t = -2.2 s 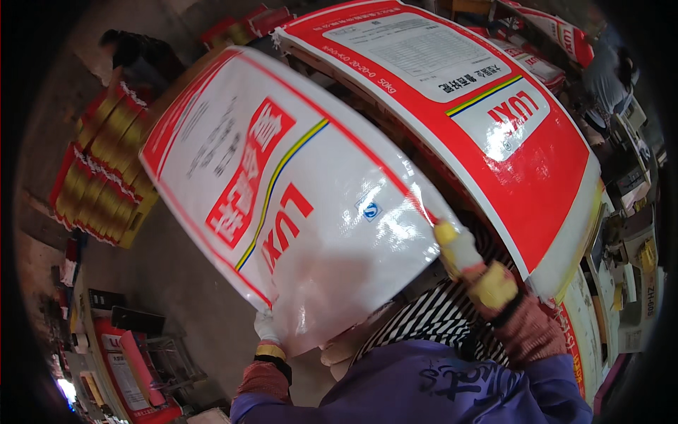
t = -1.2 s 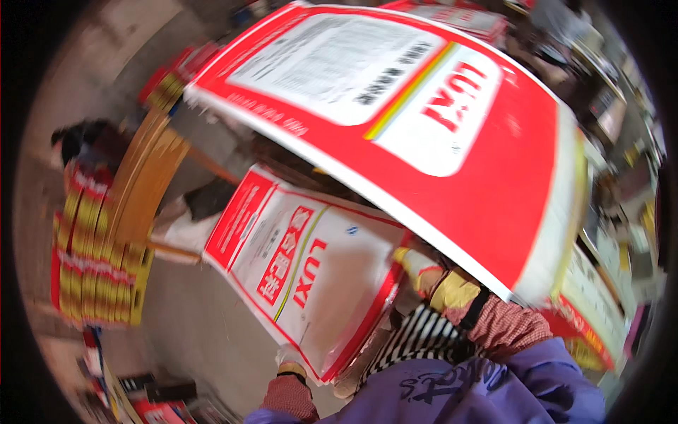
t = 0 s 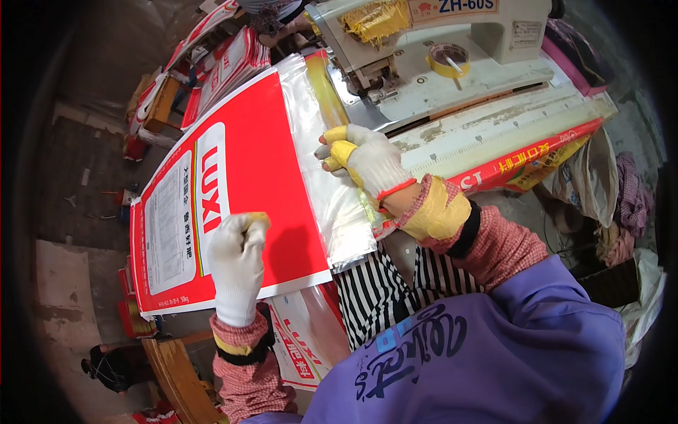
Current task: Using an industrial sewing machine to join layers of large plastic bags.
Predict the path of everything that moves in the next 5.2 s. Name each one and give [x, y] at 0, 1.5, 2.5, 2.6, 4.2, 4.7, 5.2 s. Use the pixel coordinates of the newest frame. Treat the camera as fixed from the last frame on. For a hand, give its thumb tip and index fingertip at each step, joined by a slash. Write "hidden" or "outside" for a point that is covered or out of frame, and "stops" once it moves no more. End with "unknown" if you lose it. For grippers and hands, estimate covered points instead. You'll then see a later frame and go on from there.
red and white LUXI plastic bag: [217, 196] [226, 191] [221, 190] [220, 191] [225, 232] [229, 259] [215, 233]
left hand: [256, 223]/[261, 224] [292, 139]/[288, 147] [249, 140]/[260, 146] [249, 143]/[259, 148] [272, 273]/[274, 266] [269, 113]/[269, 115] [219, 25]/[216, 26]
right hand: [337, 145]/[327, 138] [317, 122]/[323, 112] [307, 192]/[320, 194] [306, 186]/[316, 194] [251, 131]/[247, 126] [238, 199]/[230, 174] [330, 237]/[338, 233]

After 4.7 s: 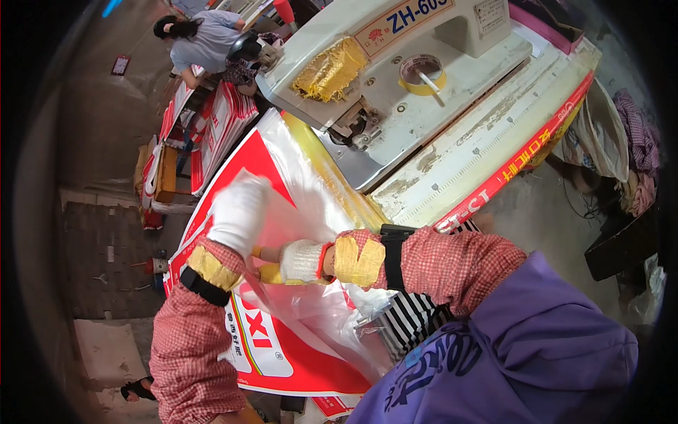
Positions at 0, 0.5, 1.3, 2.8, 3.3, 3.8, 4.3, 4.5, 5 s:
red and white LUXI plastic bag: [270, 318] [257, 298] [282, 296] [337, 296] [310, 247] [321, 215] [313, 257] [309, 264] [280, 206]
left hand: [262, 193]/[263, 194] [183, 120]/[182, 120] [150, 129]/[145, 129] [324, 163]/[328, 158] [240, 91]/[243, 87] [431, 306]/[442, 283] [356, 395]/[342, 395] [440, 378]/[432, 374] [430, 303]/[410, 285]
right hand: [260, 281]/[246, 256] [357, 282]/[364, 277] [350, 278]/[332, 226] [482, 290]/[480, 273] [342, 163]/[351, 172] [377, 164]/[375, 156] [399, 213]/[400, 206] [380, 232]/[377, 226] [334, 195]/[336, 193]

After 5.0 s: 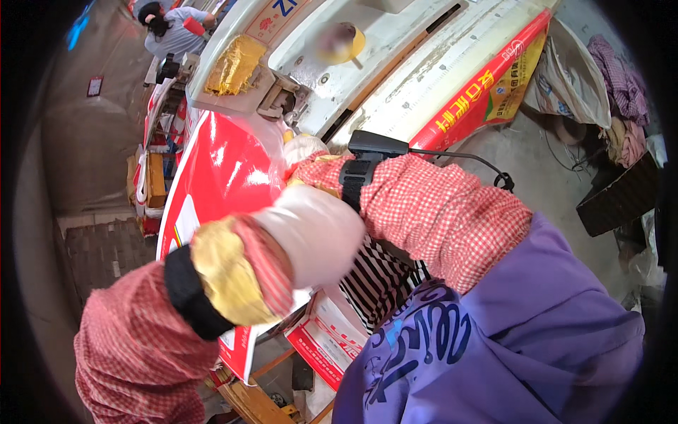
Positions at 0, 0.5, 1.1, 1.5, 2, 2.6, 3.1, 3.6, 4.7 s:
red and white LUXI plastic bag: [222, 196] [230, 246] [233, 217] [224, 214] [230, 251] [191, 206] [208, 226] [200, 217] [193, 210]
left hand: [343, 267]/[320, 251] [303, 365]/[296, 360] [252, 286]/[238, 276] [353, 271]/[344, 264] [252, 220]/[253, 214] [288, 177]/[269, 170] [273, 197]/[271, 195] [293, 172]/[288, 152] [305, 263]/[298, 245]
right hand: [286, 176]/[287, 173] [290, 191]/[288, 182] [305, 198]/[301, 181] [278, 191]/[275, 169] [304, 195]/[298, 156] [309, 192]/[319, 169] [306, 164]/[309, 148] [310, 196]/[318, 187] [316, 172]/[326, 180]

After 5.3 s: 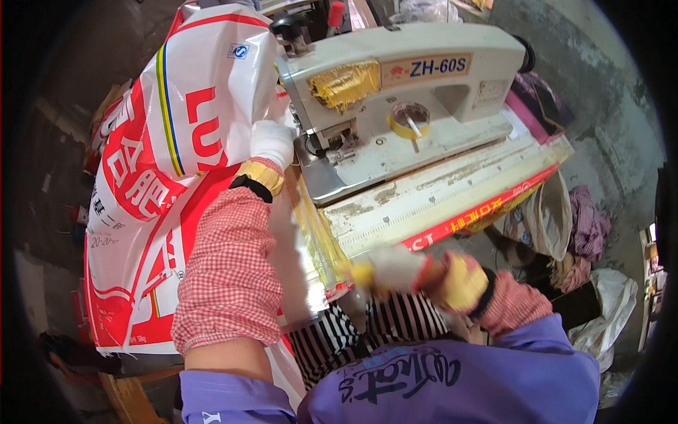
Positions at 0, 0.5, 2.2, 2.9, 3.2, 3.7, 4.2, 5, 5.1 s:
red and white LUXI plastic bag: [185, 132] [159, 198] [131, 219] [181, 316] [191, 367] [264, 400] [252, 376] [248, 398] [248, 398]
left hand: [285, 144]/[286, 142] [249, 245]/[248, 241] [144, 274]/[120, 244] [194, 400]/[199, 389] outside outside [314, 421]/[317, 420] [297, 265]/[279, 257] [295, 249]/[274, 243]
right hand: [356, 273]/[353, 279] [453, 351]/[443, 342] [189, 149]/[204, 174] [303, 211]/[283, 209] [250, 270]/[248, 268] [288, 326]/[291, 322] [260, 327]/[264, 321] [325, 255]/[319, 239] [325, 249]/[318, 237]

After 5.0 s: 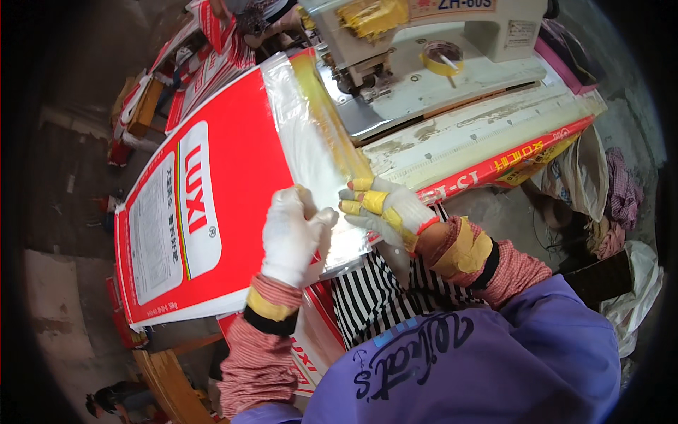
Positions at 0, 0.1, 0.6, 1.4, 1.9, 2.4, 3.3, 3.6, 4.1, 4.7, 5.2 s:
red and white LUXI plastic bag: [207, 196] [207, 196] [202, 187] [205, 198] [199, 220] [218, 247] [226, 222] [231, 222] [218, 234] [290, 250] [293, 239]
left hand: [329, 213]/[308, 206] [326, 196]/[303, 193] [275, 154]/[278, 159] [201, 207]/[197, 206] [270, 310]/[272, 307] [251, 99]/[253, 99] [169, 13]/[164, 16] [185, 8]/[177, 15] outside [323, 81]/[327, 75] [325, 98]/[325, 92]
right hand: [358, 199]/[351, 184] [358, 192]/[349, 183] [294, 156]/[298, 146] [297, 291]/[291, 284] [234, 89]/[229, 85] [229, 160]/[230, 156] [372, 174]/[382, 155] [348, 173]/[348, 122] [265, 194]/[270, 172] [449, 229]/[439, 218] [447, 238]/[440, 228]

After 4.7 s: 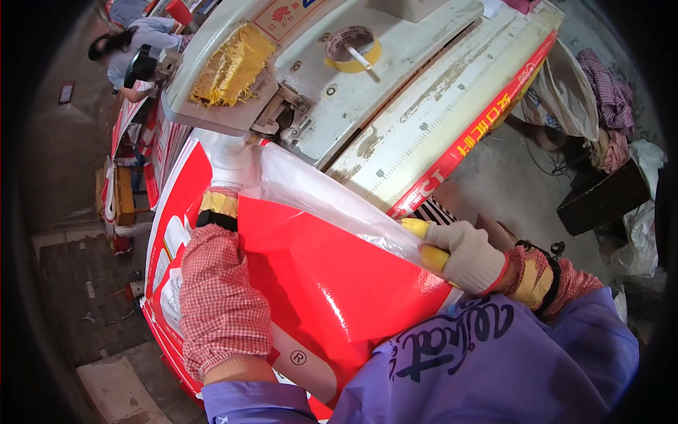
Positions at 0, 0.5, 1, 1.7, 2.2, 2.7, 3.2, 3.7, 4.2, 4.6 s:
red and white LUXI plastic bag: [302, 286] [296, 271] [271, 234] [234, 256] [235, 265] [233, 247] [239, 268] [252, 272] [197, 244] [212, 291]
left hand: [249, 132]/[250, 125] [261, 147]/[259, 138] [217, 102]/[216, 99] [292, 285]/[256, 228] [219, 324]/[213, 314] [333, 349]/[340, 314] [323, 351]/[292, 349] [420, 379]/[412, 371] [310, 326]/[289, 311] [318, 414]/[318, 408]
right hand: [427, 250]/[414, 239] [429, 257]/[420, 244] [267, 120]/[271, 119] [292, 180]/[289, 168] [297, 179]/[295, 168] [288, 183]/[286, 173] [342, 216]/[339, 207] [345, 222]/[343, 210] [300, 182]/[305, 175] [300, 186]/[308, 185]

